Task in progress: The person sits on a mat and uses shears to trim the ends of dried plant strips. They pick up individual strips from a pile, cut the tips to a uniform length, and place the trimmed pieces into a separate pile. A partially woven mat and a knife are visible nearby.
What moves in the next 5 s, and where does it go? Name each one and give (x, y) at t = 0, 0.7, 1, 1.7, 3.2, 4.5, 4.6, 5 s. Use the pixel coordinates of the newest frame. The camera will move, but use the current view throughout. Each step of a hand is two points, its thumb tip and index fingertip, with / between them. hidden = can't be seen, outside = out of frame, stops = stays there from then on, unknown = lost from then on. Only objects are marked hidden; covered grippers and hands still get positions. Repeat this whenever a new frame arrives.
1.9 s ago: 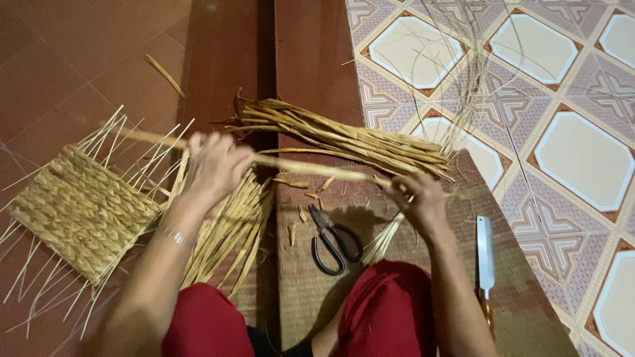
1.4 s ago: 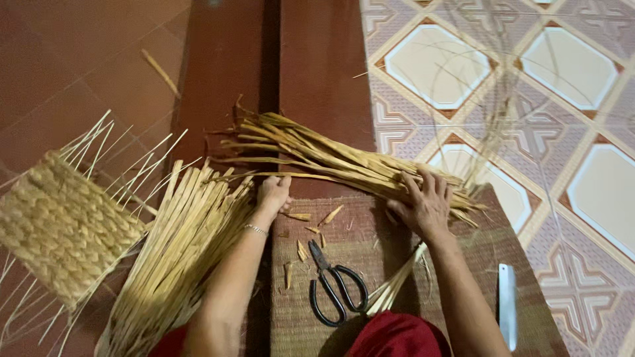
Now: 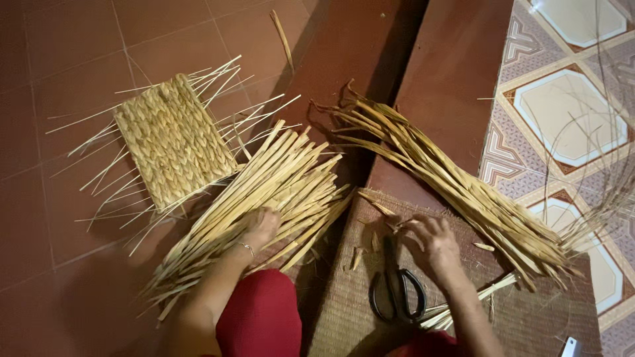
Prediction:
dried plant strip: (303, 248) (322, 225) (326, 237) (295, 225) (277, 244) (318, 226) (324, 232) (362, 246)
left hand: (276, 228)/(272, 222) (300, 239)/(298, 234) (284, 228)/(280, 206) (326, 233)/(326, 233) (334, 254)/(332, 253) (307, 231)/(316, 218) (337, 248)/(345, 226) (361, 258)/(367, 249)
right hand: (404, 237)/(404, 226) (364, 225)/(354, 220) (397, 227)/(391, 225) (423, 245)/(468, 237) (371, 251)/(366, 251) (404, 263)/(404, 253) (388, 265)/(395, 257) (385, 255)/(385, 245)

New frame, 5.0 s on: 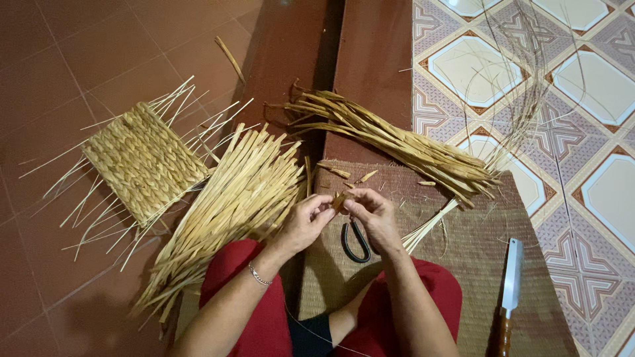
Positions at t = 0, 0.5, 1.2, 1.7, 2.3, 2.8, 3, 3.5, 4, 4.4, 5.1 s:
black-handled shears: (354, 234) (354, 234) (362, 217) (339, 228) (334, 233) stops
dried plant strip: (332, 208) (319, 251) (288, 209) (318, 229) (319, 230) (323, 237) (323, 237) (320, 237) (320, 237) (320, 238) (315, 242)
left hand: (330, 212)/(334, 204) (331, 206)/(332, 207) (272, 173)/(276, 174) (318, 193)/(319, 199) (318, 191)/(319, 197) (318, 192)/(318, 199) (318, 196)/(317, 199) (316, 194)/(315, 195) (314, 194)/(315, 195) (317, 196)/(318, 196) (319, 197)/(321, 198)
right hand: (348, 203)/(347, 196) (348, 203)/(344, 196) (362, 227)/(380, 210) (332, 235)/(345, 198) (326, 240)/(343, 202) (328, 234)/(338, 206) (327, 238)/(341, 204) (326, 235)/(336, 211) (324, 238)/(336, 208) (327, 234)/(336, 212) (328, 234)/(338, 205)

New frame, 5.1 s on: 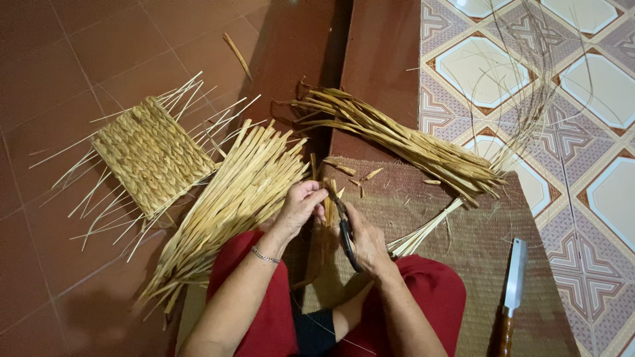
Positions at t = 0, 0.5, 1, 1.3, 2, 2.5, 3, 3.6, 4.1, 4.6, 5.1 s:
black-handled shears: (344, 227) (345, 227) (346, 228) (346, 227) (346, 228) (346, 229) (359, 219) (358, 228) stops
dried plant strip: (321, 235) (318, 237) (317, 237) (316, 237) (317, 240) (318, 250) (317, 241) (349, 214) (377, 190) (370, 108) hidden
left hand: (326, 191)/(327, 192) (324, 190)/(324, 193) (323, 188)/(321, 193) (321, 187)/(321, 193) (325, 192)/(324, 194) (328, 201)/(327, 202) (327, 192)/(332, 190) (356, 219)/(353, 211) (307, 191)/(308, 197) (344, 118)/(345, 95) (275, 201)/(274, 208)
right hand: (335, 226)/(345, 199) (336, 227)/(338, 209) (339, 227)/(337, 209) (338, 228)/(336, 210) (337, 226)/(337, 204) (338, 225)/(339, 207) (352, 229)/(365, 207) (360, 205)/(355, 208) (498, 185)/(489, 188) (494, 167)/(496, 172) (496, 169)/(503, 175)

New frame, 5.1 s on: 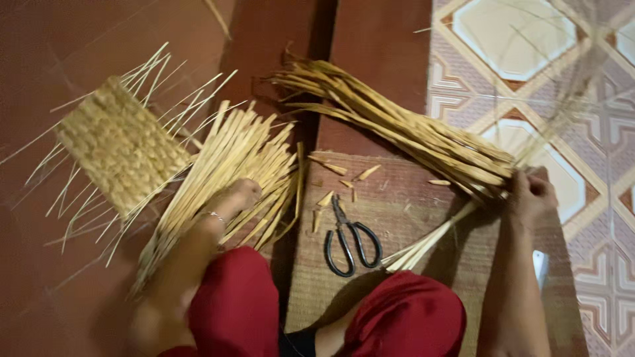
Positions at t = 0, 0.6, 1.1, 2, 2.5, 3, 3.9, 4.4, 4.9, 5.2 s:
small bunch of dried plant strips: (299, 193) (297, 184) (303, 232) (330, 286) (323, 294) (310, 255) (314, 279) (318, 280) (311, 264) (308, 268)
left hand: (258, 197)/(258, 203) (299, 195)/(297, 193) (294, 240)/(299, 240) (282, 208)/(285, 204) (284, 187)/(284, 182) (313, 251)/(315, 240) (291, 208)/(293, 198) (292, 187)/(288, 179) (316, 237)/(319, 234) (322, 225)/(324, 221)
right hand: (519, 170)/(527, 178) (487, 175)/(493, 175) (363, 184)/(362, 182) (405, 190)/(399, 192) (372, 199)/(362, 200) (358, 202)/(361, 204) (376, 195)/(365, 205) (355, 198)/(349, 197) (344, 210)/(348, 210) (333, 222)/(335, 212)

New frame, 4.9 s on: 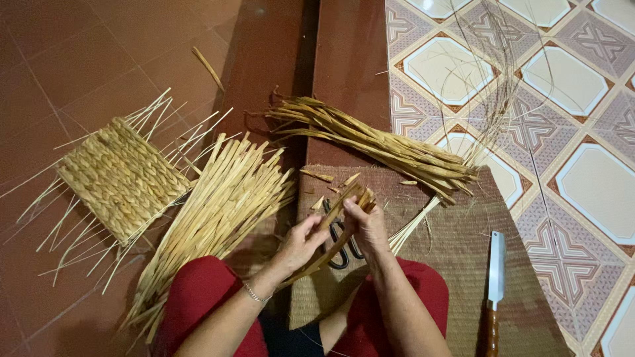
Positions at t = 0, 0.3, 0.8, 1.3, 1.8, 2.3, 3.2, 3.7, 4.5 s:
black-handled shears: (340, 240) (340, 240) (340, 240) (340, 240) (340, 240) (340, 240) (341, 222) (331, 226) (348, 223)
small bunch of dried plant strips: (322, 256) (322, 256) (318, 253) (321, 255) (318, 255) (343, 214) (294, 229) (298, 228) (292, 224)
left hand: (324, 233)/(325, 231) (330, 218)/(330, 216) (323, 210)/(329, 217) (334, 221)/(327, 212) (336, 214)/(336, 216) (346, 219)/(342, 218) (303, 194)/(300, 197) (304, 192)/(307, 191) (315, 205)/(318, 200)
right hand: (348, 201)/(350, 202) (341, 209)/(341, 203) (339, 210)/(336, 210) (340, 208)/(342, 206) (354, 203)/(346, 195) (380, 199)/(335, 185) (347, 234)/(354, 224) (321, 233)/(329, 196) (332, 230)/(343, 200)

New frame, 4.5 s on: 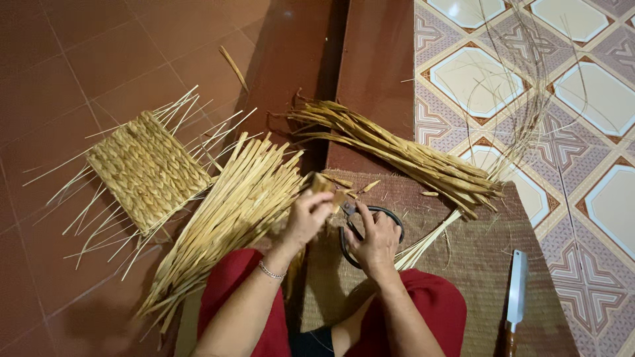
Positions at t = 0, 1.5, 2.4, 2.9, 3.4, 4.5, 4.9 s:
black-handled shears: (363, 225) (344, 234) (351, 231) (346, 235) (350, 241) stops
small bunch of dried plant strips: (308, 223) (318, 232) (319, 238) (316, 234) (327, 234) (410, 208) (395, 196)
left hand: (331, 205)/(334, 200) (327, 195)/(328, 191) (334, 203)/(333, 199) (331, 200)/(321, 179) (344, 206)/(349, 195) (319, 234)/(315, 239) (299, 204)/(304, 205)
right hand: (347, 231)/(359, 202) (333, 231)/(342, 210) (340, 225)/(345, 207) (342, 242)/(350, 223) (348, 214)/(340, 212) (552, 183)/(526, 183) (523, 183)/(508, 187)

